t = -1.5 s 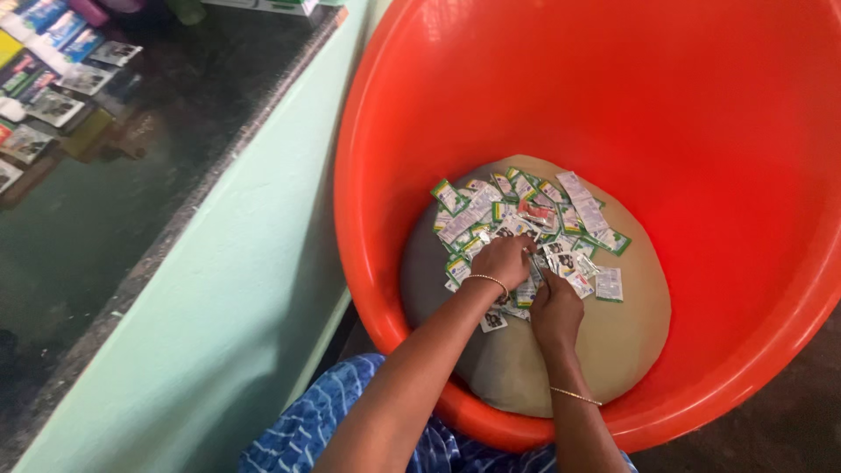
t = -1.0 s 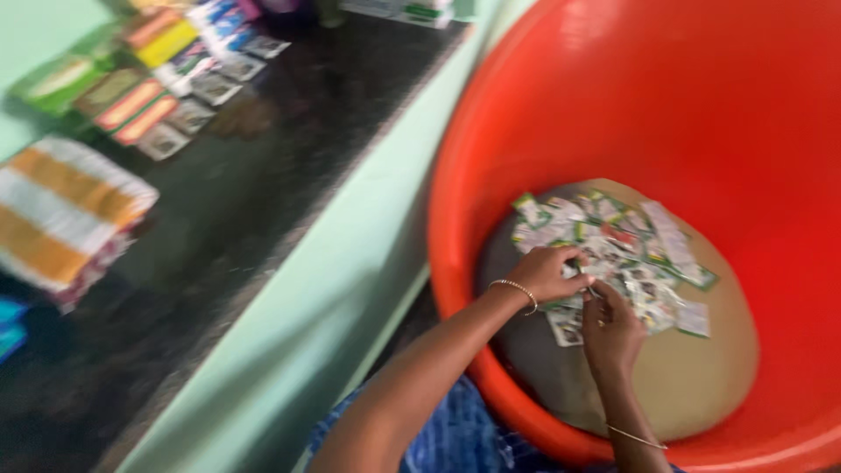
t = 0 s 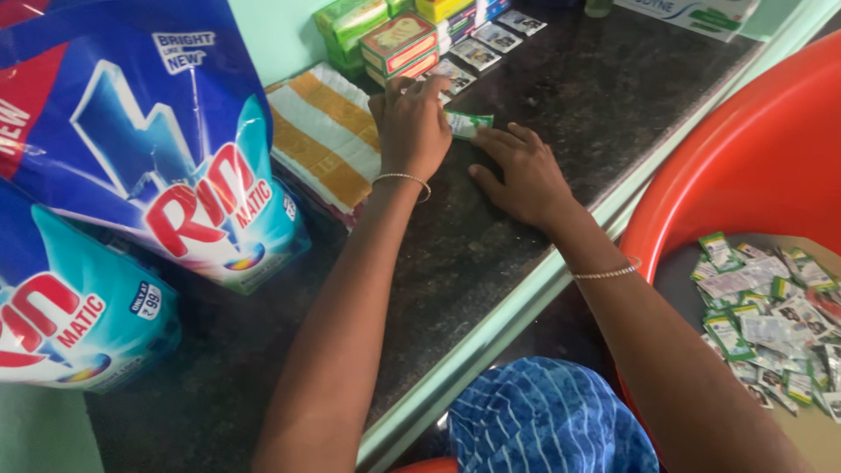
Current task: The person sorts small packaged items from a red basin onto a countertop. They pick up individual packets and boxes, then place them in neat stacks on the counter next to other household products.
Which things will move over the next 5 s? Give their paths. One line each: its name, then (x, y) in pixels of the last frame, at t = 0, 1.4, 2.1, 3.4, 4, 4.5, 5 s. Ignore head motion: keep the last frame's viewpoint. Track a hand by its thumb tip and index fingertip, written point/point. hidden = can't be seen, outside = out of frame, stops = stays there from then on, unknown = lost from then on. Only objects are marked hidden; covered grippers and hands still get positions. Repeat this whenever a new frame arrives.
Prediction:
white shampoo sachet: hidden hidden hidden hidden outside (828, 359) (769, 299)
left hand: (440, 107)/(446, 91) (458, 132)/(440, 121) (477, 120)/(454, 101) (802, 353)/(771, 346) (790, 368)/(778, 351) (810, 335)/(808, 335) (749, 272)/(748, 272)
right hand: (474, 173)/(475, 135) (471, 171)/(468, 139) (489, 153)/(521, 96) (762, 387)/(814, 383) (836, 360)/outside outside (805, 317)/(804, 305)

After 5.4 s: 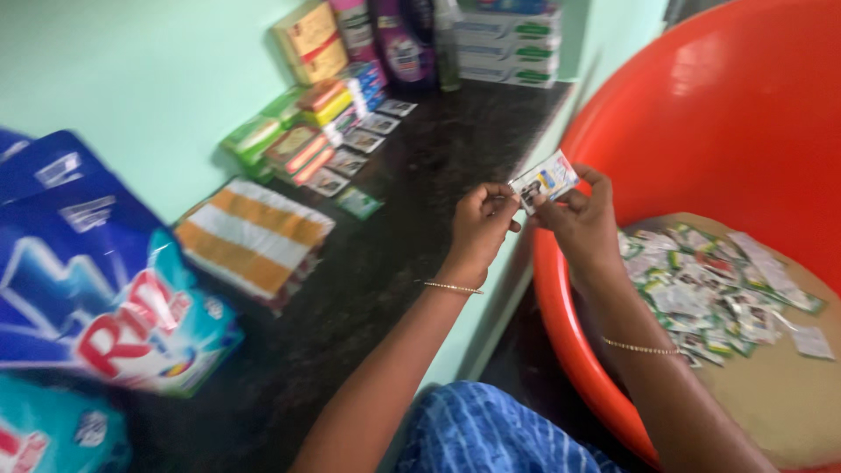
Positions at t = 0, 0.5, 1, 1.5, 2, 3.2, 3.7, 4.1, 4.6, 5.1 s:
white shampoo sachet: (544, 181) (436, 166) (355, 157) (352, 153) (345, 155) hidden (326, 171) stops
left hand: (515, 197)/(513, 192) (350, 160)/(342, 157) (346, 170)/(323, 155) (344, 169)/(326, 153) (340, 168)/(331, 158) (337, 153)/(335, 149) (412, 204)/(418, 191) (564, 253)/(573, 227) (659, 327)/(654, 314) (640, 310)/(638, 291)
right hand: (539, 197)/(569, 171) (443, 171)/(457, 140) (365, 154)/(363, 142) (344, 169)/(345, 151) (348, 167)/(343, 151) (394, 155)/(402, 136) (441, 263)/(454, 228) (650, 340)/(660, 333) (731, 345)/(730, 345) (660, 314)/(668, 312)

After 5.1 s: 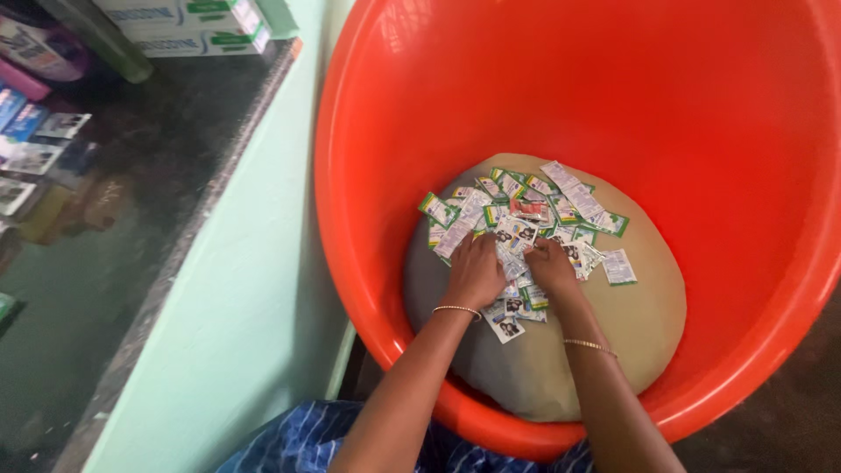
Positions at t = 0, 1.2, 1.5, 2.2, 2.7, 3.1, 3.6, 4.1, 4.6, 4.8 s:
green sachet: (4, 309) (4, 309) (4, 309) (4, 309) (4, 309) (4, 309) (4, 309) (4, 309) (4, 309) outside
white shampoo sachet: (516, 236) (477, 198) (377, 192) outside outside outside stops
left hand: (498, 261)/(493, 238) (458, 216)/(452, 212) (348, 227)/(340, 221) outside outside outside outside outside outside outside
right hand: (525, 250)/(535, 242) (479, 211)/(480, 204) (383, 200)/(378, 195) outside outside outside outside (0, 229)/outside outside outside

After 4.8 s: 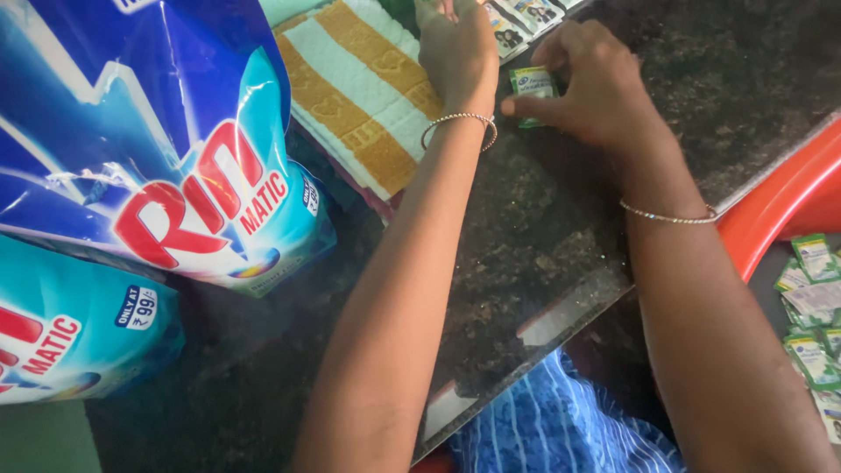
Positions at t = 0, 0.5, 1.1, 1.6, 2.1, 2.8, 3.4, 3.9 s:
green sachet: (532, 95) (537, 83) (526, 67) (525, 62) (605, 76) (605, 76) (605, 76) hidden
left hand: outside (458, 1)/(451, 9) (473, 17)/(457, 32) outside/(451, 19) outside outside outside outside
right hand: (512, 108)/(547, 60) (535, 91)/(543, 73) (523, 75)/(528, 45) (508, 76)/(511, 22) (670, 140)/(727, 56) outside outside outside

